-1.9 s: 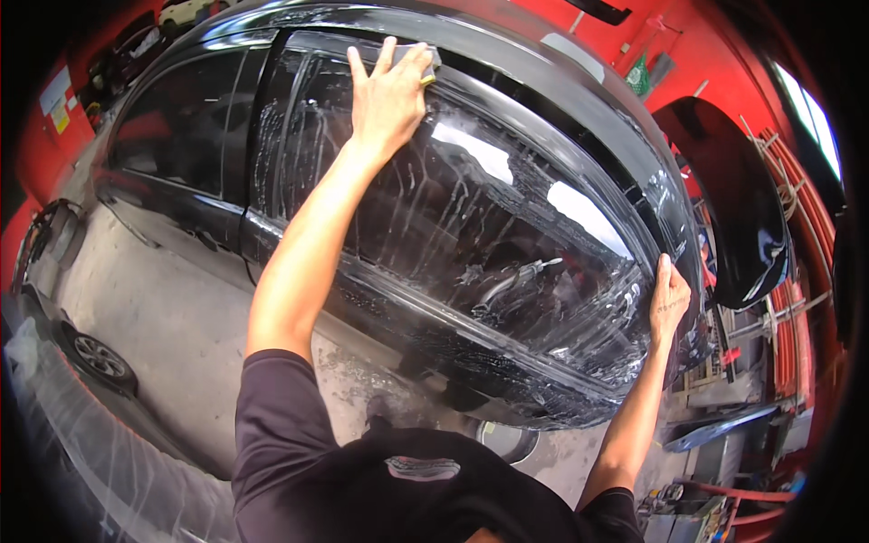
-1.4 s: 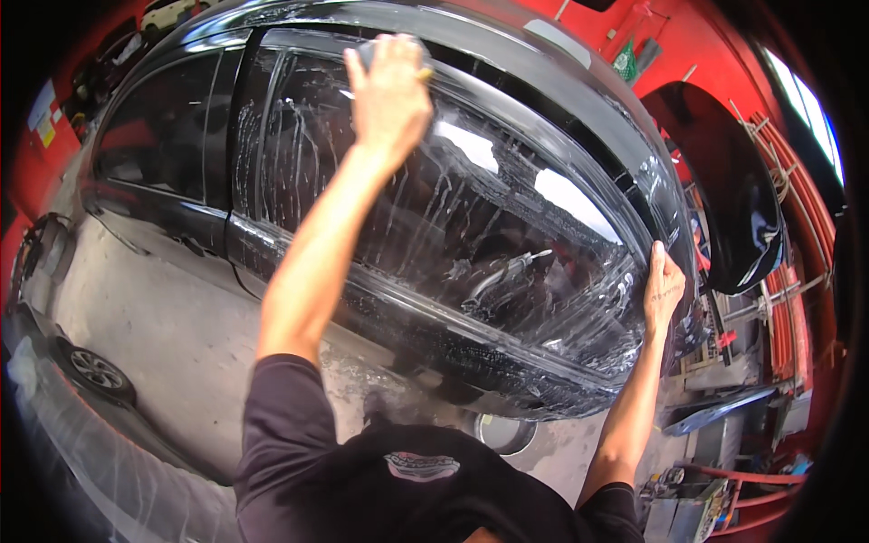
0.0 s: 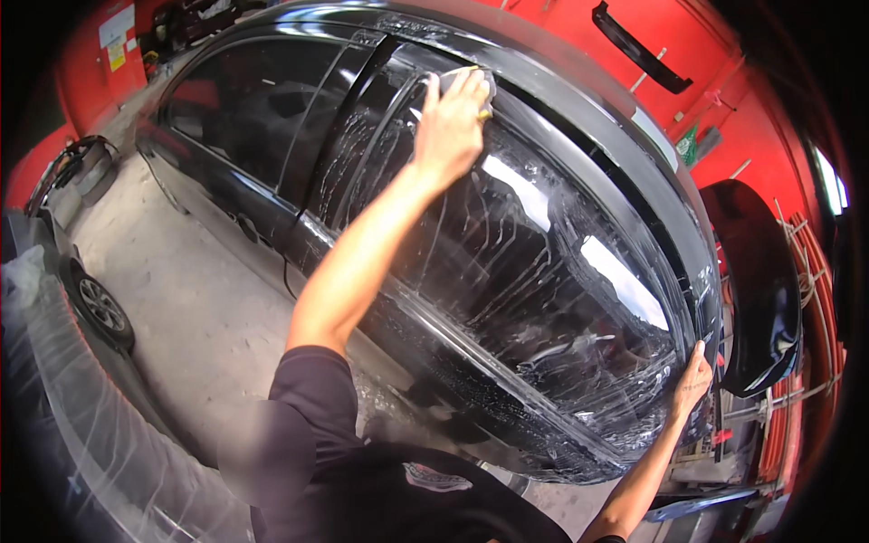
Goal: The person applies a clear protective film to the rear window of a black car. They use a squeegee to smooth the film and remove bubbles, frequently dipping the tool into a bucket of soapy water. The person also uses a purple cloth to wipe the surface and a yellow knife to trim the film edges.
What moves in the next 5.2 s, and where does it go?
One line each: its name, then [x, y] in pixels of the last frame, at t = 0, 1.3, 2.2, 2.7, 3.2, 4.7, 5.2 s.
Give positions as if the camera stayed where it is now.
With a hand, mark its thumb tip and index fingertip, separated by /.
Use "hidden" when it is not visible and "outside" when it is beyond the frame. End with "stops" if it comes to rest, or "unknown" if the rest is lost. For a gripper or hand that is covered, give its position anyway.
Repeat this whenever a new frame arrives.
gray sandpaper sheet with yellow backing: [466, 88] [643, 246] [611, 218] [650, 349] [658, 434] [534, 496] [679, 460]
black rear car door: [468, 315] [556, 360] [543, 363] [577, 369] [640, 433] [518, 332] [586, 392]
left hand: [481, 108]/[485, 86] [644, 274]/[663, 250] [614, 256]/[627, 222] [655, 281]/[656, 266] [714, 336]/[713, 308] [653, 160]/[663, 148] [672, 249]/[641, 222]
right hand: [702, 342]/[692, 371] [697, 342]/[685, 356] [697, 339]/[684, 358] [689, 357]/[701, 330] [657, 457]/[662, 443] [536, 500]/[537, 497] [669, 461]/[688, 455]

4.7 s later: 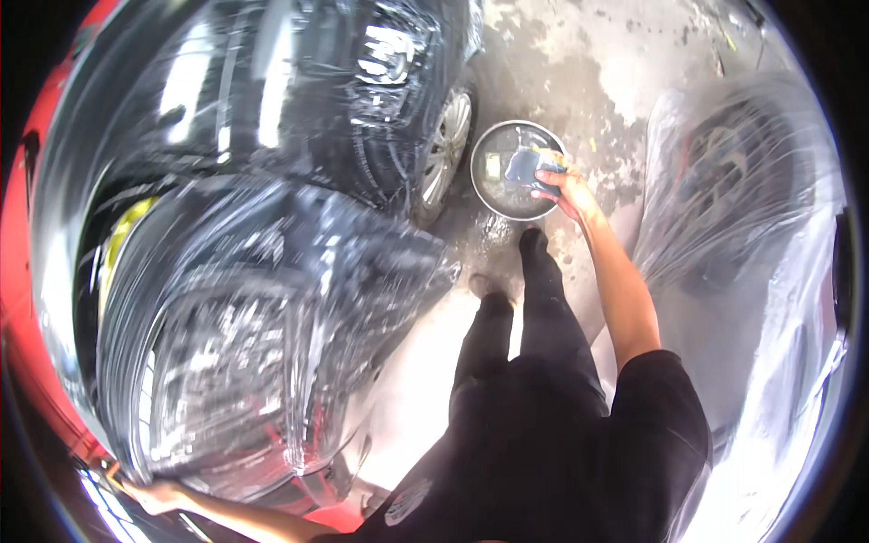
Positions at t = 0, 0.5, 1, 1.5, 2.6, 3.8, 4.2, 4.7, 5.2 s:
gray sandpaper sheet with yellow backing: [534, 168] [152, 433] [108, 382] [118, 377] [127, 312] [142, 455] [153, 469] [155, 474] [140, 474]
black rear car door: [272, 346] [259, 426] [261, 434] [259, 422] [270, 384] [275, 390] [275, 399] [275, 395] [273, 390]
left hand: [130, 482]/[117, 476] [132, 470]/[143, 461] [143, 473]/[156, 457] [143, 472]/[157, 459] [144, 472]/[157, 460] [141, 468]/[157, 456] [142, 474]/[155, 459] [149, 475]/[156, 463] [149, 484]/[164, 467]
right hand: [539, 172]/[538, 155] [184, 438]/[116, 420] [119, 381]/[78, 370] [126, 389]/[91, 360] [141, 349]/[107, 301] [169, 463]/[135, 462] [177, 472]/[150, 475] [178, 477]/[153, 473] [165, 463]/[137, 476]

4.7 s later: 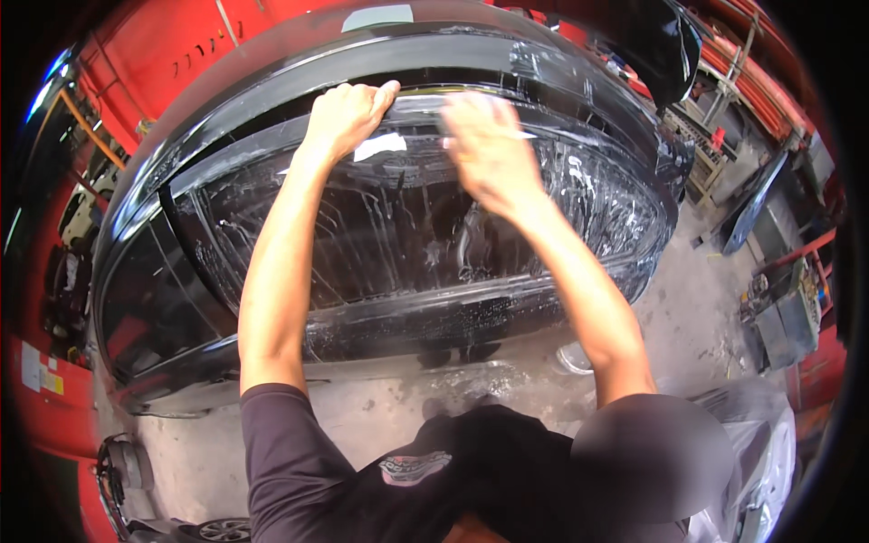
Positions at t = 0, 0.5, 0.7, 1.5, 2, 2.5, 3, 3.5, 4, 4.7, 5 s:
gray sandpaper sheet with yellow backing: [475, 114] [544, 116] [462, 104] [555, 113] [437, 99] [419, 94] [432, 105] [424, 113] [421, 115] [406, 127] [410, 130]
left hand: [391, 88]/[373, 103] [378, 80]/[359, 113] [383, 79]/[362, 108] [383, 83]/[365, 103] [402, 126]/[396, 91] [389, 92]/[385, 92] [407, 130]/[383, 114] [386, 117]/[374, 122] [390, 127]/[361, 113] [386, 129]/[384, 113] [395, 131]/[389, 122]
right hand: [449, 141]/[449, 105] [515, 141]/[525, 103] [428, 139]/[436, 97] [556, 137]/[555, 112] [445, 86]/[449, 68] [452, 62]/[454, 63] [451, 73]/[451, 88] [452, 79]/[439, 97] [450, 102]/[456, 107] [447, 102]/[450, 113] [451, 101]/[444, 101]

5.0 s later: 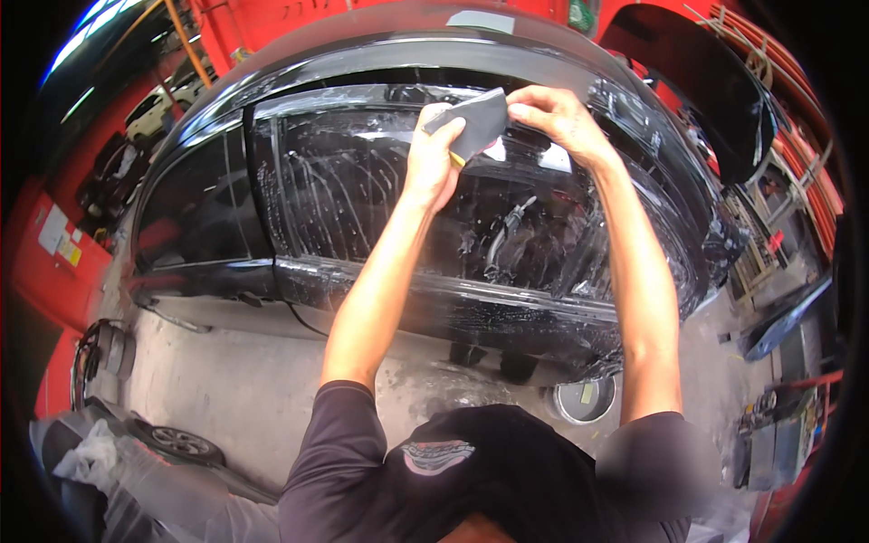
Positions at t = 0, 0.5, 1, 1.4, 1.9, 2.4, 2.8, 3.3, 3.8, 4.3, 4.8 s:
gray sandpaper sheet with yellow backing: [471, 124] [432, 102] [372, 105] [344, 103] [282, 111] [267, 120] [295, 114] [279, 111] [282, 106] [320, 109] [410, 104]
black rear car door: [459, 255] [461, 262] [451, 259] [445, 263] [439, 266] [433, 267] [437, 265] [435, 262] [441, 260] [433, 266] [457, 261]
left hand: [458, 120]/[456, 112] [473, 120]/[454, 90] [403, 118]/[390, 93] [374, 111]/[360, 89] [299, 113]/[287, 99] [282, 113]/[266, 107] [314, 109]/[299, 99] [296, 111]/[290, 99] [302, 99]/[297, 90] [343, 118]/[332, 101] [433, 123]/[421, 96]
right hand: [513, 109]/[508, 108] [539, 132]/[557, 131] [544, 128]/[564, 124] [542, 124]/[564, 120] [552, 121]/[579, 133] [550, 124]/[577, 128] [559, 123]/[585, 127] [557, 128]/[583, 136] [546, 125]/[571, 129] [543, 122]/[566, 127] [544, 123]/[564, 124]

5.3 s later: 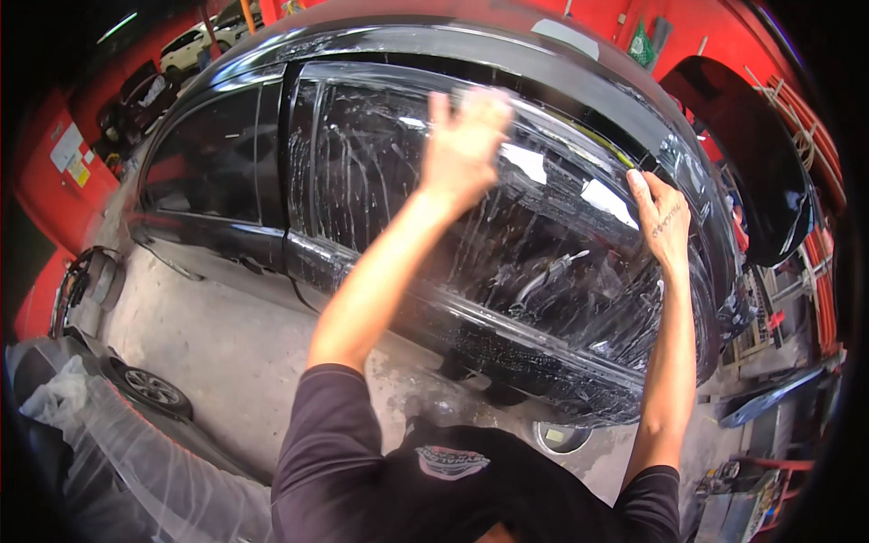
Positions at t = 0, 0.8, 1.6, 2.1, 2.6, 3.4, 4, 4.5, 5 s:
gray sandpaper sheet with yellow backing: [482, 109] [580, 151] [513, 115] [577, 149] [565, 149] [385, 72] [416, 247] [484, 335] [556, 367]
black rear car door: [475, 278] [489, 286] [501, 292] [498, 285] [488, 279] [485, 269] [496, 281] [507, 270] [517, 265]
left hand: [485, 131]/[489, 101] [601, 187]/[607, 155] [535, 145]/[531, 111] [602, 187]/[599, 151] [592, 192]/[593, 157] [399, 85]/[396, 65] [409, 263]/[415, 247] [482, 326]/[484, 318] [553, 360]/[554, 351]
right hand: [627, 169]/[631, 182] [664, 186]/[665, 217] [661, 187]/[652, 213] [657, 180]/[653, 213] [658, 176]/[654, 210] [654, 181]/[653, 177] [592, 249]/[616, 219] [552, 315]/[559, 288] [589, 360]/[591, 336]

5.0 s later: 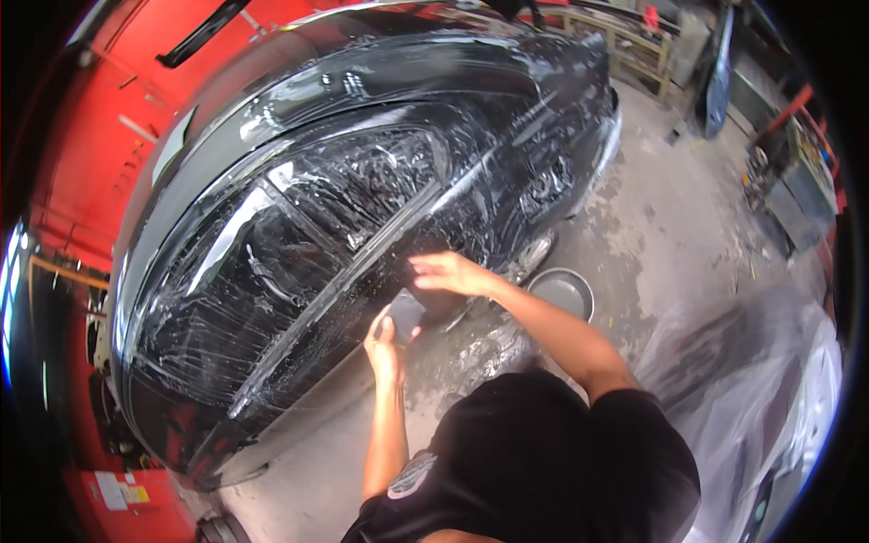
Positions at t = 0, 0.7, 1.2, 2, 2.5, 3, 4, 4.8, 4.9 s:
gray sandpaper sheet with yellow backing: [405, 315] [484, 274] [472, 279] [535, 270] [578, 258] [590, 288] [567, 312] [572, 293] [575, 279]
left hand: [388, 316]/[391, 305] [464, 270]/[466, 268] [458, 268]/[459, 265] [519, 260]/[518, 262] [543, 251]/[541, 249] [533, 257]/[531, 256] [534, 341]/[530, 337] [577, 298]/[573, 291] [581, 289]/[570, 283]
right hand: [420, 282]/[411, 259] [492, 259]/[479, 261] [469, 271]/[461, 261] [543, 252]/[526, 246] [586, 251]/[569, 243] [594, 288]/[589, 279] [567, 313]/[570, 309] [577, 295]/[573, 292] [579, 283]/[576, 279]

